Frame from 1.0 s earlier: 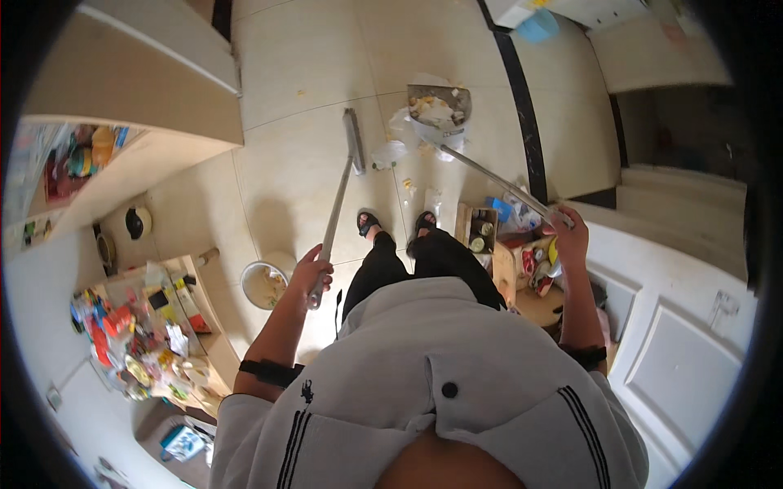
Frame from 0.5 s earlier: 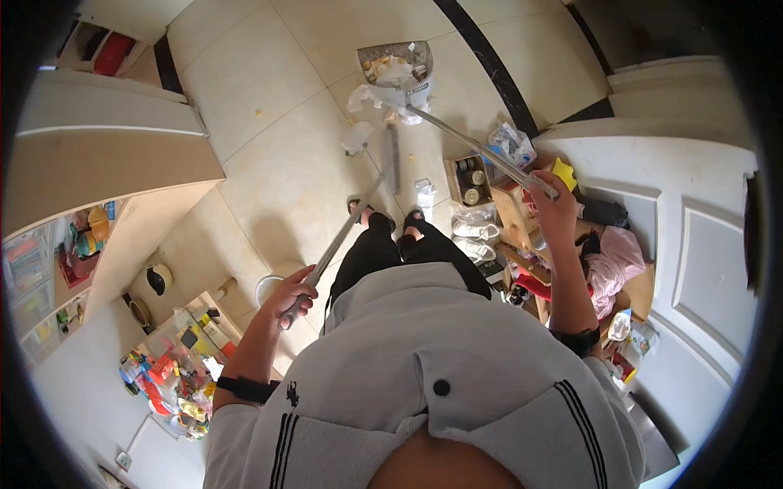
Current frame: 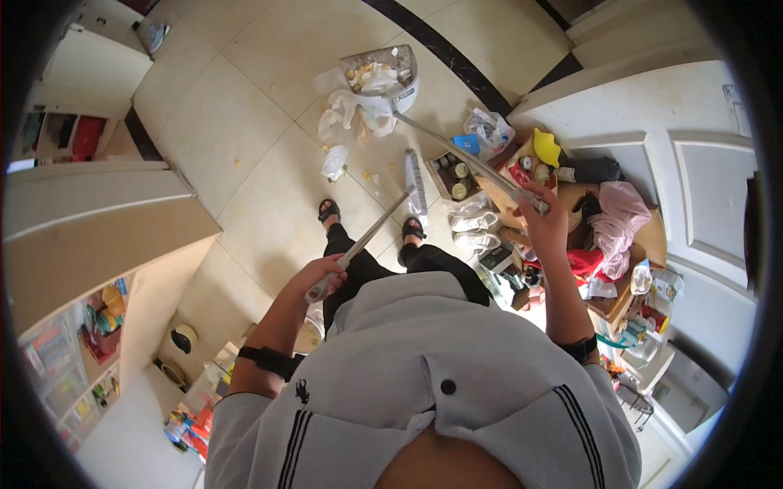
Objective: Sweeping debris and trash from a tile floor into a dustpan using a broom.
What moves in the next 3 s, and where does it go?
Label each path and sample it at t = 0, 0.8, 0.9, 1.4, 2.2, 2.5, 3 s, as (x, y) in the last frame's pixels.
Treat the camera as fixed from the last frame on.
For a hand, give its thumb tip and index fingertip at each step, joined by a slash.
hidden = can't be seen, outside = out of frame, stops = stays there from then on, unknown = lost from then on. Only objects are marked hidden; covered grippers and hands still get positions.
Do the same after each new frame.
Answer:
gray long-handled broom: (382, 221) (296, 161) (297, 161) (312, 183) (306, 122) (334, 127) (363, 111)
gray long-handled dustpan: (382, 81) (371, 78) (374, 77) (382, 72) (403, 14) (383, 4) outside
crumpled white tissue: (338, 114) (328, 102) (328, 100) (330, 76) stops
translucent white plastic scrap: (334, 161) (316, 145) (314, 139) (300, 91) stops
flat white wrapper: (416, 202) (318, 134) (318, 134) (318, 134) hidden hidden hidden
left hand: (341, 270)/(349, 255) (254, 210)/(265, 191) (247, 211)/(259, 191) (265, 216)/(276, 202) (261, 189)/(262, 170) (286, 202)/(284, 184) (315, 162)/(317, 151)
right hand: (523, 202)/(525, 190) (461, 232)/(471, 223) (458, 236)/(468, 227) (460, 239)/(469, 230) (501, 117)/(505, 110) (487, 77)/(488, 72) (506, 83)/(507, 78)

